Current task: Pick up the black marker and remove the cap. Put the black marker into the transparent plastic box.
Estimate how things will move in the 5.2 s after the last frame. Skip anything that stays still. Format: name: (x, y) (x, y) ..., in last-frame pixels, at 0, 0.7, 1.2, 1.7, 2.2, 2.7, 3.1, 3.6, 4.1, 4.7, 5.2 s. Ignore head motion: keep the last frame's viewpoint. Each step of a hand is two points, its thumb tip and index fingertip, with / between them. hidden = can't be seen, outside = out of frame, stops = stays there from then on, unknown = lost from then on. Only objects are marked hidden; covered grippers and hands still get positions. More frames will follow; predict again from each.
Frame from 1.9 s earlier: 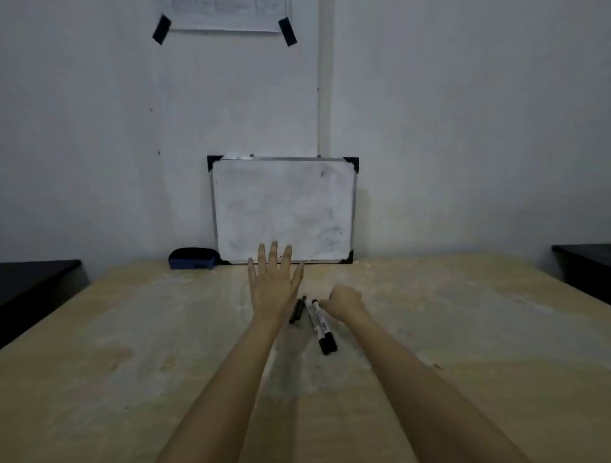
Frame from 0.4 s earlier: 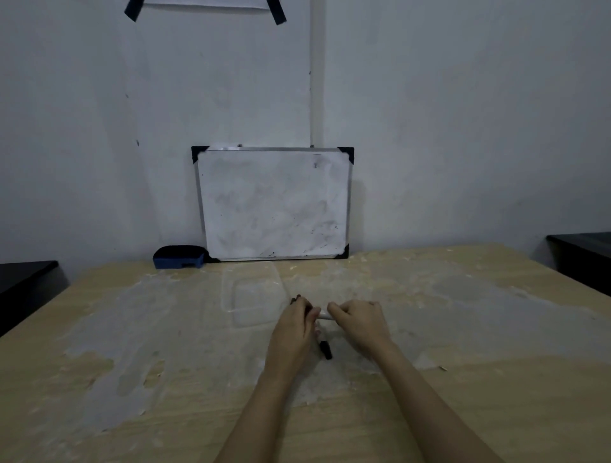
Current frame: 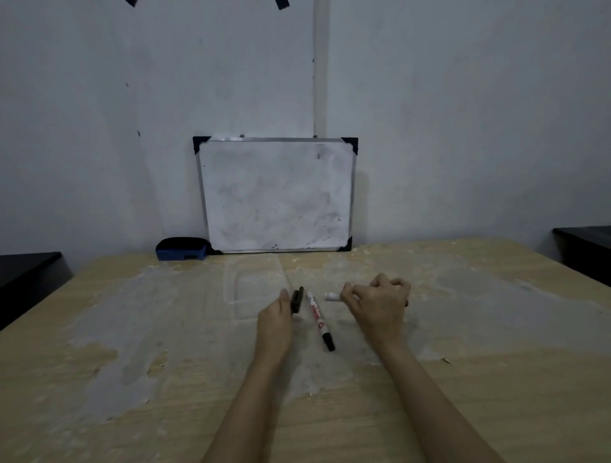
white marker with black cap and black end: (363, 299) (349, 291) (314, 258) (307, 273) (308, 273) (317, 275) (344, 298) (341, 307) (341, 309) (348, 297) (348, 294)
black ink cartridge: hidden hidden hidden hidden hidden (278, 309) (244, 268) (254, 295) stops
black ink cartridge: (294, 302) (294, 302) (294, 302) (294, 302) (294, 302) (294, 302) (294, 302) (297, 300) (299, 298) (302, 287) (313, 281)
left hand: (289, 292)/(303, 310) (290, 283)/(283, 280) (290, 294)/(310, 297) (286, 295)/(311, 295) (287, 295)/(310, 297) (291, 300)/(301, 301) (249, 268)/(239, 272) (304, 285)/(296, 287) (294, 299)/(281, 301) (291, 310)/(285, 295) (299, 292)/(299, 281)
right hand: (347, 285)/(352, 306) (358, 292)/(342, 277) (322, 255)/(318, 267) (326, 275)/(310, 274) (330, 283)/(313, 280) (336, 281)/(326, 274) (346, 300)/(348, 291) (345, 306)/(344, 298) (343, 308)/(343, 299) (350, 299)/(348, 289) (351, 299)/(349, 288)

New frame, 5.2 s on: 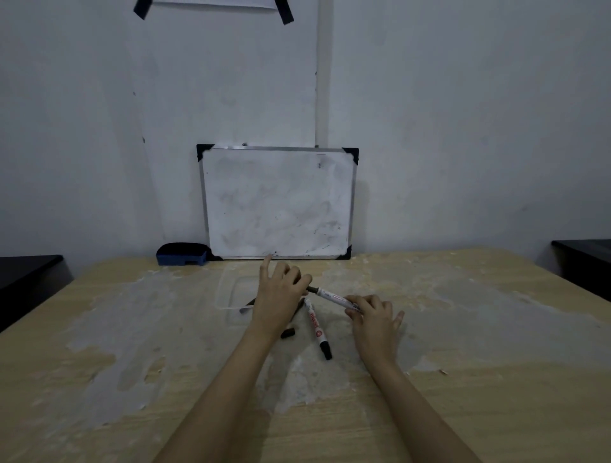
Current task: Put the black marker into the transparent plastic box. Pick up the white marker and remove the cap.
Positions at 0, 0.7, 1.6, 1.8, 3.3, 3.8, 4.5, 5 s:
white marker with black cap and black end: (346, 303) (348, 301) (322, 318) (319, 319) (331, 323) stops
white marker with red label: (318, 329) (318, 329) (318, 329) (318, 329) (304, 313) (326, 279) (326, 311) (342, 300)
small black marker end plug: (288, 333) (290, 328) (287, 314) (283, 311) (322, 299) stops
small white marker end plug: (309, 303) (309, 303) (309, 303) (309, 303) (302, 294) (306, 259) (295, 312) (282, 319)
left hand: (297, 300)/(298, 289) (295, 319)/(289, 315) (283, 314)/(289, 306) (280, 309)/(283, 302) (309, 321)/(295, 290) (304, 296)/(283, 272) (289, 299)/(296, 323) (271, 310)/(282, 327)
right hand: (349, 308)/(347, 297) (346, 315)/(346, 302) (328, 322)/(323, 319) (324, 331)/(320, 322) (326, 309)/(334, 306) (337, 289)/(328, 283) (320, 307)/(321, 302) (341, 302)/(345, 299)

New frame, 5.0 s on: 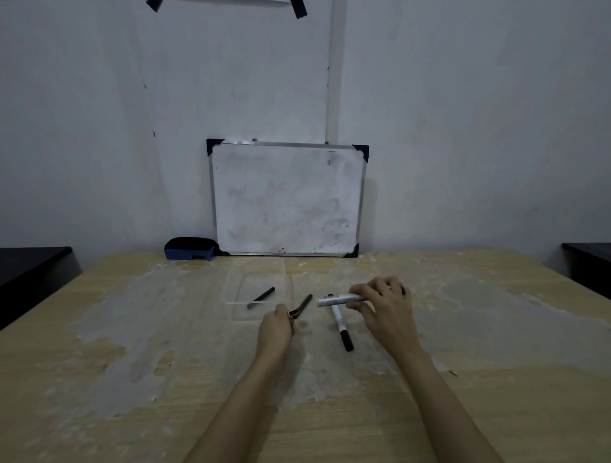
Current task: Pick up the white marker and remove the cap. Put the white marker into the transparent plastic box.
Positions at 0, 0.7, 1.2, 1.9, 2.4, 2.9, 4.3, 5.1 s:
white marker with red label: (351, 298) (340, 292) (358, 264) (356, 315) (363, 307) (364, 304) (356, 308) (338, 314)
small white marker end plug: (291, 315) (300, 328) (306, 337) (306, 337) (306, 337) (306, 337) (314, 307) (303, 305)
black ink cartridge: (303, 305) (303, 305) (303, 305) (303, 305) (315, 296) (317, 298) hidden hidden
black ink cartridge: hidden hidden (295, 284) (238, 293) stops
left hand: (280, 307)/(291, 324) (296, 298)/(317, 303) (282, 294)/(284, 291) (289, 305)/(285, 306) (289, 314)/(287, 305) (288, 310)/(292, 300) (316, 308)/(318, 299) (300, 302)/(307, 300)
right hand: (351, 300)/(354, 297) (342, 299)/(342, 289) (363, 273)/(362, 259) (352, 311)/(356, 307) (360, 312)/(360, 302) (358, 316)/(359, 306) (356, 333)/(352, 315) (336, 307)/(331, 300)

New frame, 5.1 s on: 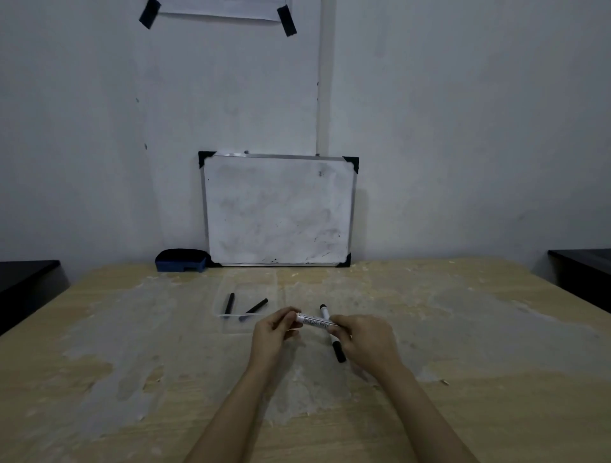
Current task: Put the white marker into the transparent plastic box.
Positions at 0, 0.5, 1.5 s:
right hand: (327, 318)/(323, 311) (321, 320)/(318, 321) (327, 333)/(323, 342)

